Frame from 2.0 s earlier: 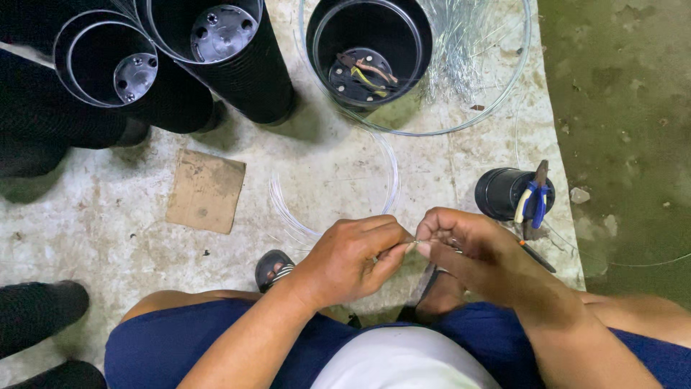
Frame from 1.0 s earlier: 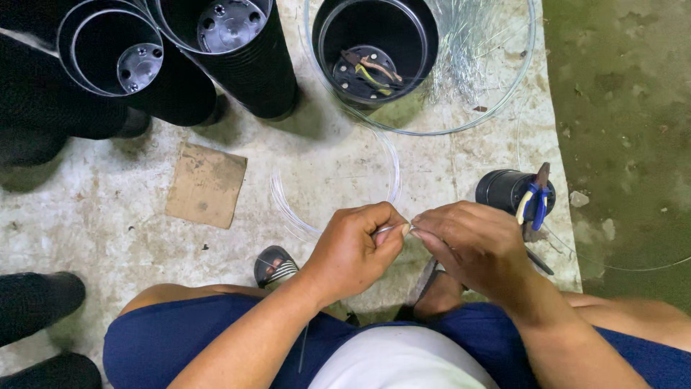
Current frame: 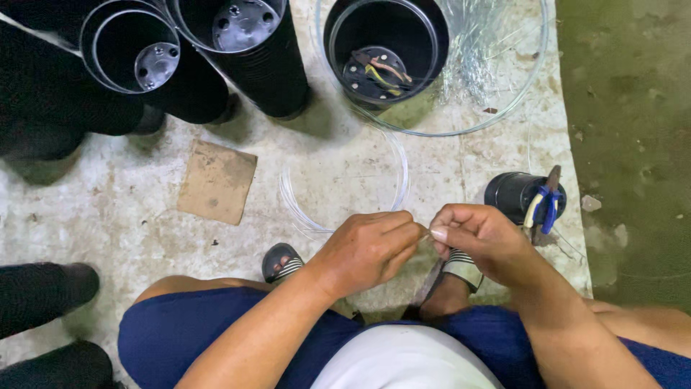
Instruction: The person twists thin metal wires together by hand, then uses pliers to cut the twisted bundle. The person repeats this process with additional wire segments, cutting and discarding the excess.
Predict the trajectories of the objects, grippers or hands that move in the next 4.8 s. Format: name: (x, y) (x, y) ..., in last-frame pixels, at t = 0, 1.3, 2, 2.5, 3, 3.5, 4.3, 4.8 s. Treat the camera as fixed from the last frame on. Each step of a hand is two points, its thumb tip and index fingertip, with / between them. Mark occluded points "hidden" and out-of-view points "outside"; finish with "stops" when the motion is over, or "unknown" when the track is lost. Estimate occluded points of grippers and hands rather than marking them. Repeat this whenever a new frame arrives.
blue and cream handled pliers: (546, 201) (546, 201) (546, 201) (546, 201) (546, 201) (550, 188) (506, 152) (434, 214)
twisted bundle of thin metal wires: (425, 231) (412, 210) (375, 191) (421, 126) (413, 125) (430, 125) (429, 125) (424, 124)
left hand: (414, 247)/(409, 243) (395, 228)/(397, 219) (417, 261)/(417, 253) (440, 238)/(432, 202) (425, 221)/(424, 192) (419, 205)/(419, 196) (394, 191)/(397, 181) (383, 195)/(387, 185)
right hand: (439, 234)/(434, 241) (443, 218)/(442, 222) (411, 214)/(417, 213) (450, 201)/(441, 200) (428, 207)/(419, 205) (530, 178)/(563, 175) (500, 170)/(509, 178) (430, 230)/(434, 217)

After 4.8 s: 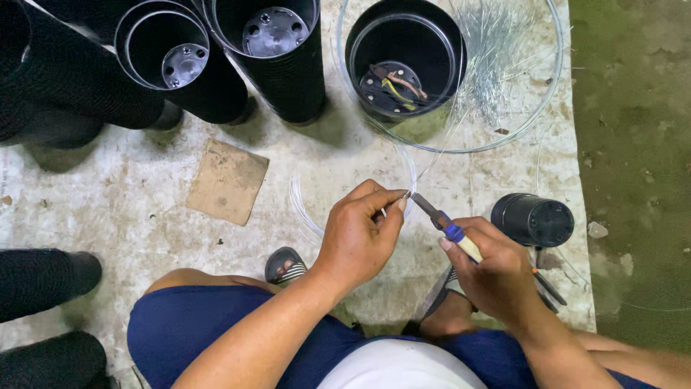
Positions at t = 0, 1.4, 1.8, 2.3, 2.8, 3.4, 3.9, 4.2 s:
twisted bundle of thin metal wires: (446, 140) (461, 163) (468, 161) (471, 166) (470, 166) (457, 157) stops
left hand: (401, 207)/(405, 197) (408, 212)/(412, 223) (408, 212)/(415, 223) (411, 214)/(423, 228) (413, 214)/(425, 227) (405, 216)/(406, 193) (401, 220)/(404, 196) (402, 216)/(405, 199)
right hand: (444, 244)/(448, 232) (441, 251)/(437, 240) (437, 253)/(435, 239) (438, 249)/(440, 235) (440, 248)/(440, 237) (435, 248)/(436, 234) (433, 252)/(430, 240) (433, 255)/(429, 244)

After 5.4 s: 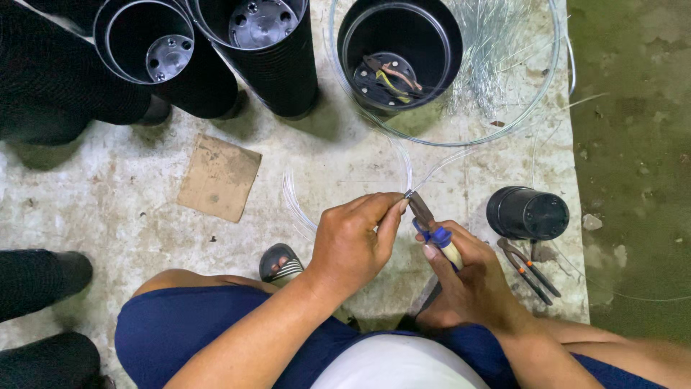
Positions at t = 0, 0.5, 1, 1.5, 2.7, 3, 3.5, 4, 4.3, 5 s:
blue and cream handled pliers: (436, 230) (434, 230) (435, 230) (436, 229) (432, 229) (442, 214) (534, 188) (545, 202) (560, 219) (560, 219)
twisted bundle of thin metal wires: (475, 148) (477, 145) (485, 141) (489, 141) (499, 146) (502, 128) (519, 164) (513, 165) (497, 148) (503, 159)
left hand: (400, 208)/(402, 201) (400, 206)/(402, 199) (401, 206)/(405, 203) (403, 204)/(412, 205) (399, 199)/(409, 211) (399, 197)/(408, 205) (411, 214)/(419, 216) (407, 212)/(412, 209) (400, 204)/(404, 199) (410, 215)/(413, 214)
right hand: (427, 248)/(423, 239) (428, 249)/(422, 238) (427, 245)/(424, 235) (427, 245)/(425, 237) (429, 241)/(426, 232) (438, 229)/(438, 215) (518, 191)/(552, 189) (525, 210)/(563, 204) (489, 174)/(486, 164) (474, 168)/(453, 169)

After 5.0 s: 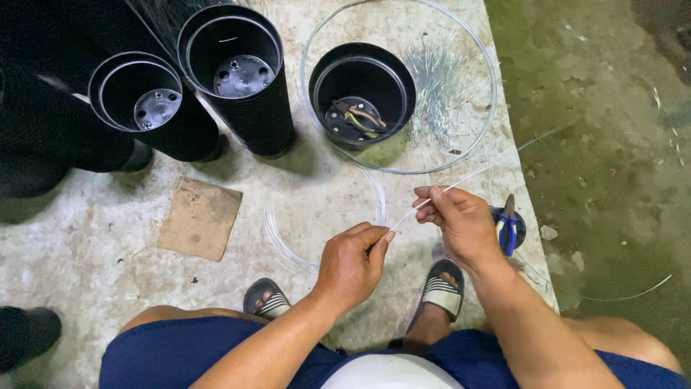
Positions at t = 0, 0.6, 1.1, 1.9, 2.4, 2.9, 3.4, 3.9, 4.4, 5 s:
twisted bundle of thin metal wires: (459, 183) (466, 186) (461, 190) (470, 195) (473, 200) (446, 187) (440, 220) (395, 133) (447, 172) (410, 162)
left hand: (388, 237)/(390, 236) (388, 247)/(390, 247) (385, 248)/(390, 257) (381, 249)/(386, 254) (387, 251)/(391, 255) (368, 237)/(371, 235) (361, 236)/(358, 236) (339, 211)/(343, 214) (403, 262)/(402, 252) (398, 249)/(397, 246)
right hand: (436, 192)/(420, 195) (500, 153)/(486, 156) (485, 179)/(476, 166) (514, 173)/(508, 178) (572, 154)/(563, 160) (501, 193)/(502, 173) (503, 203)/(495, 190) (603, 175)/(602, 173) (412, 228)/(403, 234) (408, 250)/(402, 235)

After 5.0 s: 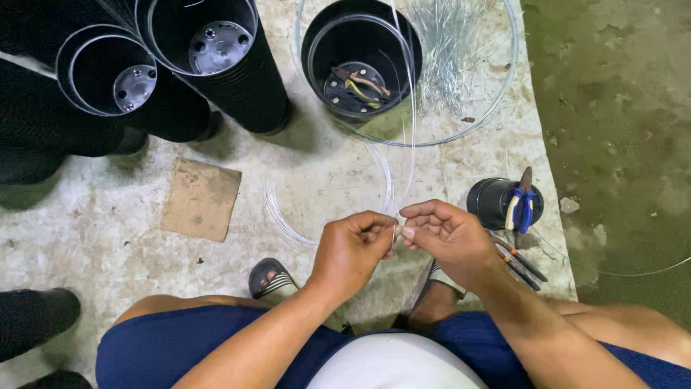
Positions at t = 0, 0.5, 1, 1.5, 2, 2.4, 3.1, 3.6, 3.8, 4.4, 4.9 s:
twisted bundle of thin metal wires: (412, 135) (408, 141) (411, 147) (416, 147) (409, 147) (397, 152) (437, 179) (456, 187) (458, 190) (436, 171) (369, 173)
left hand: (396, 232)/(396, 228) (396, 232)/(399, 233) (402, 239)/(405, 241) (398, 235)/(403, 233) (399, 234)/(403, 235) (402, 247)/(408, 250) (409, 270)/(409, 262) (414, 281)/(420, 270) (412, 288)/(417, 271) (413, 260)/(423, 249) (399, 235)/(406, 231)
right hand: (410, 231)/(404, 215) (410, 232)/(404, 227) (418, 234)/(412, 242) (413, 239)/(405, 243) (425, 237)/(416, 251) (427, 244)/(421, 264) (439, 270)/(443, 290) (437, 280)/(446, 303) (455, 271)/(453, 304) (439, 265)/(442, 277) (417, 271)/(414, 277)

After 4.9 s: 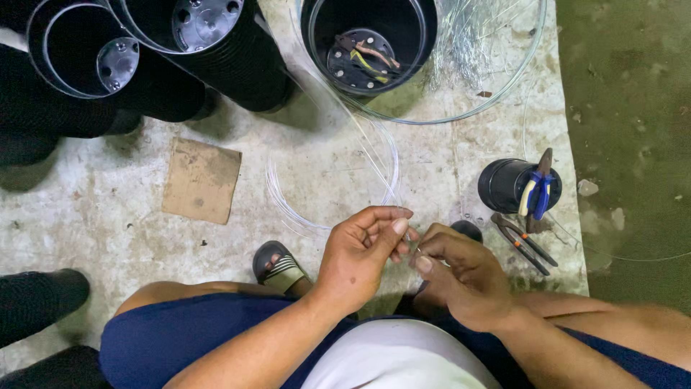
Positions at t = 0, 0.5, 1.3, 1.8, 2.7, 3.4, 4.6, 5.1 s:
twisted bundle of thin metal wires: (373, 157) (380, 174) (379, 153) (384, 146) (344, 177) (502, 31) hidden hidden
left hand: (403, 226)/(412, 220) (395, 207)/(404, 211) (395, 212)/(405, 212) (403, 221)/(411, 212) (339, 158)/(346, 150) (337, 155)/(322, 123) (359, 175)/(340, 137) (366, 180)/(352, 146)
right hand: (421, 264)/(418, 270) (412, 272)/(419, 274) (428, 256)/(434, 234) (408, 248)/(410, 248) (387, 265)/(388, 266) (476, 118)/(480, 123) (424, 136)/(430, 118) (458, 143)/(458, 137)

